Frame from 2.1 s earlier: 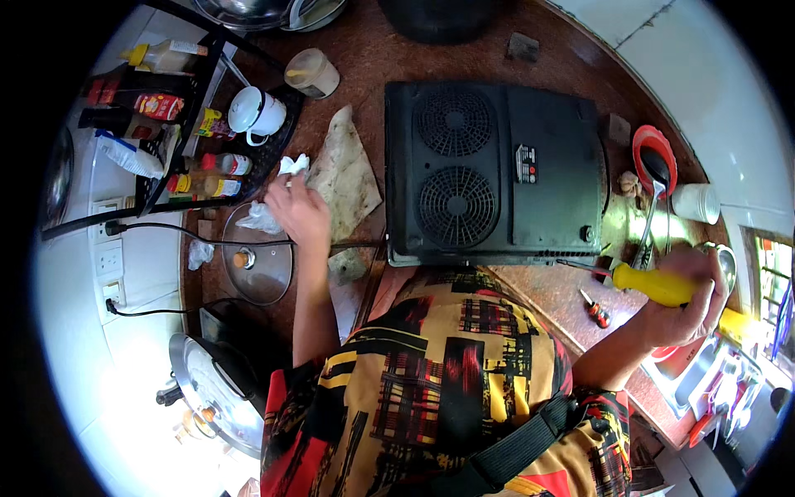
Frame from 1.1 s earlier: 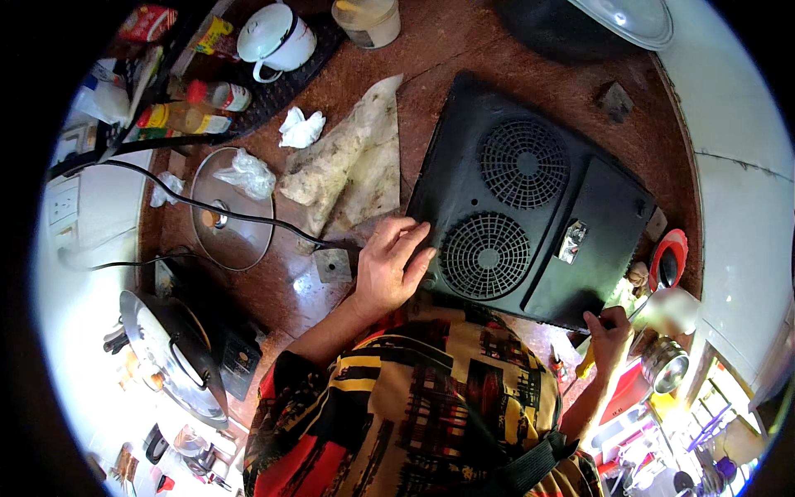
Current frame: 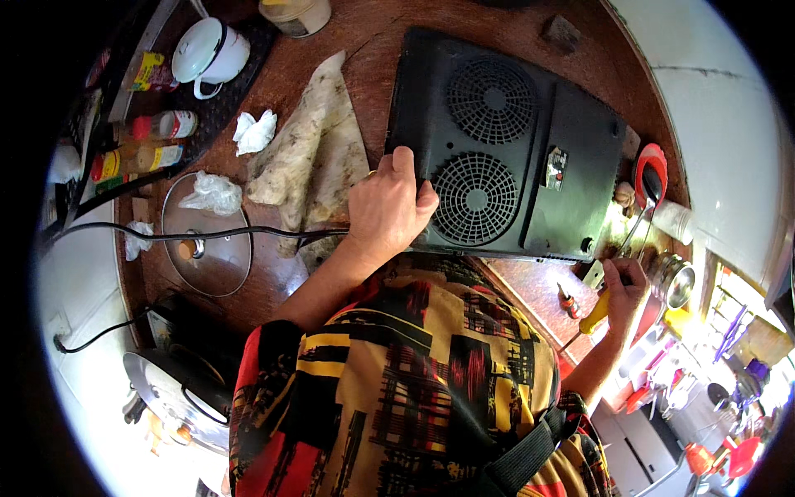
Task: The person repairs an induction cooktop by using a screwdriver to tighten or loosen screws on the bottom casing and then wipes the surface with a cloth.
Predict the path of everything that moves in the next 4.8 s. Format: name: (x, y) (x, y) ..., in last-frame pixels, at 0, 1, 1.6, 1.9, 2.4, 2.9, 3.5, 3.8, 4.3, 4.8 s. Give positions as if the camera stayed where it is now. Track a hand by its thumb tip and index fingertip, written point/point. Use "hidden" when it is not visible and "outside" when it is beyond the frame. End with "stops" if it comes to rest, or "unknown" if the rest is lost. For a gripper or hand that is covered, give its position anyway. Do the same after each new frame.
yellow-handled screwdriver: (595, 316) (576, 312) (583, 306) (586, 279) hidden hidden (588, 310) (580, 299) (558, 273) (560, 287)
left hand: (424, 184)/(404, 167) (405, 177)/(421, 152) (414, 164)/(431, 143) (403, 165)/(415, 142) (400, 166)/(417, 144) (460, 186)/(469, 172) (498, 241)/(506, 230) (456, 210)/(460, 195) (428, 210)/(432, 197) (408, 205)/(410, 194)
right hand: (605, 263)/(609, 268) (593, 268)/(593, 270) (594, 262)/(596, 263) (568, 265)/(586, 256) (571, 252)/(584, 253) (573, 253)/(584, 249) (596, 267)/(605, 265) (584, 250)/(593, 246) (535, 194)/(556, 163) (538, 209)/(560, 177)

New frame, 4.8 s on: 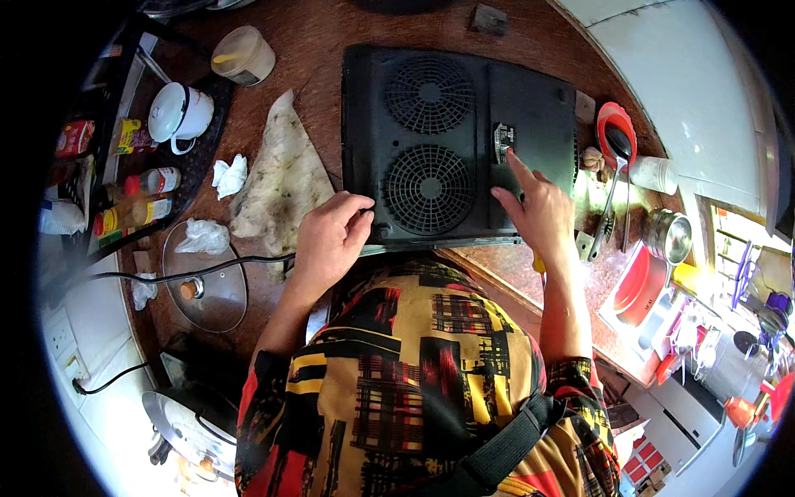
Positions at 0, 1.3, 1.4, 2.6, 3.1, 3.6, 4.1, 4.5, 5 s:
yellow-handled screwdriver: (539, 263) hidden hidden (540, 250) (564, 236) (533, 225) (518, 228) (537, 233) (551, 237)
left hand: (369, 215)/(369, 205) (373, 218)/(370, 209) (373, 219)/(370, 210) (380, 222)/(368, 216) (384, 222)/(369, 217) (385, 222)/(367, 219) (382, 223)/(363, 221) (377, 223)/(358, 222) (370, 222)/(352, 223)
right hand: (498, 192)/(512, 156) (501, 170)/(504, 147) (501, 172)/(504, 149) (503, 174)/(505, 158) (639, 180)/(614, 149) (607, 232)/(598, 192) (562, 267)/(579, 198) (557, 271)/(591, 223) (540, 268)/(581, 232)

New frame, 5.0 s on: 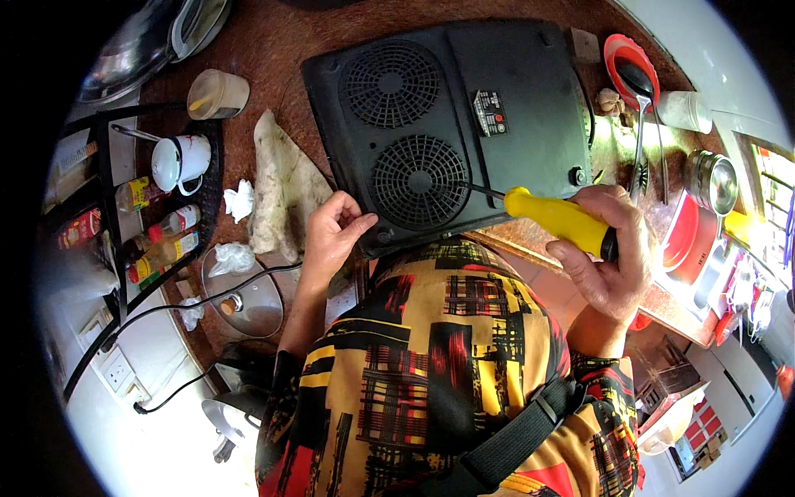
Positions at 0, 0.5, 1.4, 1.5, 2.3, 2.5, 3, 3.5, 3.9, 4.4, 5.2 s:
yellow-handled screwdriver: (544, 212) (540, 209) (369, 142) (363, 142) (328, 156) (325, 158) (330, 148) (315, 169) (311, 179) (321, 169) (334, 162)
right hand: (537, 252)/(582, 201) (540, 257)/(596, 200) (370, 161)/(375, 109) (365, 163)/(366, 112) (337, 156)/(333, 124) (356, 148)/(314, 138) (347, 143)/(308, 111) (335, 161)/(272, 148) (330, 173)/(275, 168) (344, 173)/(312, 157) (360, 161)/(338, 143)

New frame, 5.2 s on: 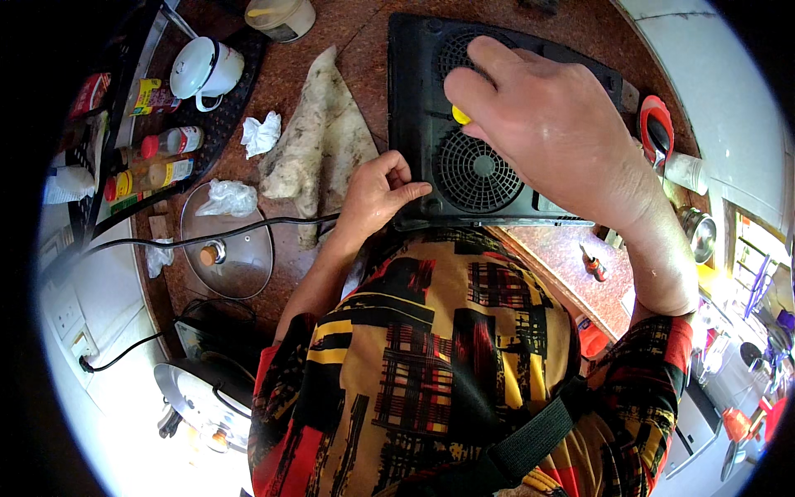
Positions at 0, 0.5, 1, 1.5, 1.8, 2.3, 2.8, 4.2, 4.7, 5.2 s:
yellow-handled screwdriver: (461, 114) (461, 117) (464, 109) (461, 114) (457, 115) (460, 106) (458, 112) (481, 91) (483, 96) (479, 98)
right hand: (482, 125)/(485, 99) (469, 108)/(479, 82) (479, 100)/(469, 78) (474, 121)/(457, 96) (470, 99)/(464, 76) (459, 105)/(462, 79) (472, 121)/(471, 95) (496, 121)/(512, 95) (523, 134)/(526, 98) (507, 120)/(519, 92)

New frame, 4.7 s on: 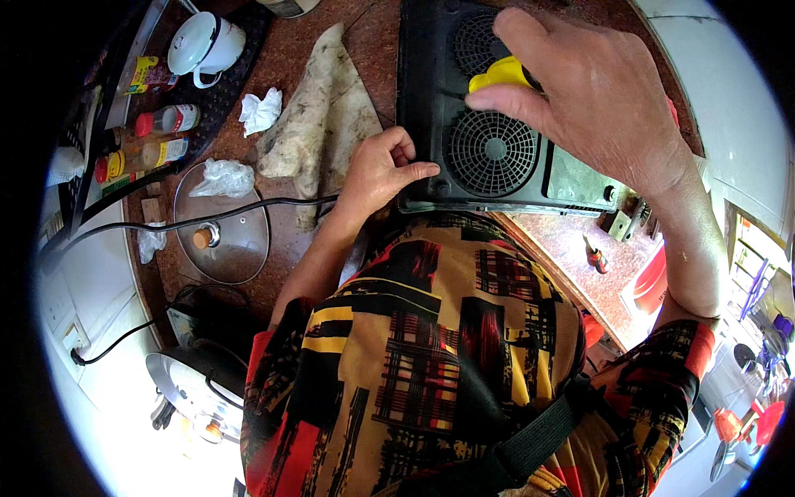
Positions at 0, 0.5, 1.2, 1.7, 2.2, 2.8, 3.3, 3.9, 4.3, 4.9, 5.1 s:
yellow-handled screwdriver: (499, 76) (494, 78) (538, 65) (601, 135) (570, 177) (579, 218) (593, 209) (474, 184) (509, 189) (590, 200) (596, 201)
stained beige cloth: (319, 122) (319, 122) (319, 122) (319, 122) (319, 122) (319, 122) (319, 122) (319, 122) (319, 122) (325, 99) (319, 82)
left hand: (433, 172)/(403, 163) (431, 171)/(403, 163) (433, 171)/(404, 163) (429, 167)/(404, 162) (473, 161)/(462, 153) (427, 138)/(441, 120) (408, 122)/(418, 105) (454, 185)/(455, 148) (389, 168)/(385, 149) (346, 145)/(336, 106) (322, 108)/(323, 81)
right hand: (539, 117)/(544, 80) (522, 102)/(536, 74) (581, 82)/(574, 57) (646, 152)/(644, 131) (611, 188)/(605, 171) (620, 228)/(616, 211) (635, 223)/(627, 207) (522, 227)/(515, 190) (523, 228)/(516, 203) (594, 230)/(582, 206) (599, 234)/(588, 211)

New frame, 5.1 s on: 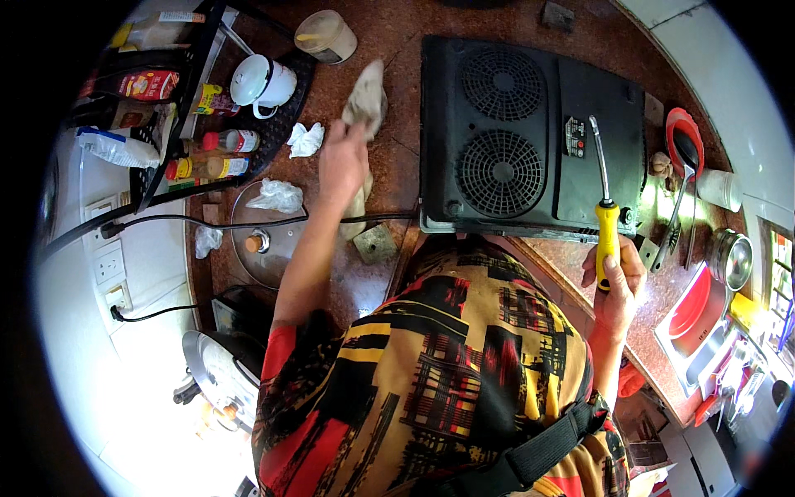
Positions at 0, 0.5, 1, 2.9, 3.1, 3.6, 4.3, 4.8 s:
yellow-handled screwdriver: (607, 224) (614, 229) (609, 212) (601, 309) (601, 297) (612, 295) (608, 296) (624, 309)
stained beige cloth: (363, 118) (385, 98) (368, 180) (348, 253) (348, 253) (353, 172) (370, 267) (417, 256)
left hand: (365, 141)/(365, 118) (412, 114)/(416, 91) (349, 190)/(371, 184) (296, 236)/(267, 245) (310, 243)/(275, 249) (356, 183)/(342, 156) (342, 253)/(343, 250) (411, 233)/(402, 227)
right hand: (610, 256)/(602, 234) (619, 256)/(607, 244) (617, 242)/(603, 226) (601, 334)/(594, 317) (602, 323)/(595, 306) (612, 318)/(606, 303) (609, 318)/(603, 306) (621, 329)/(616, 318)

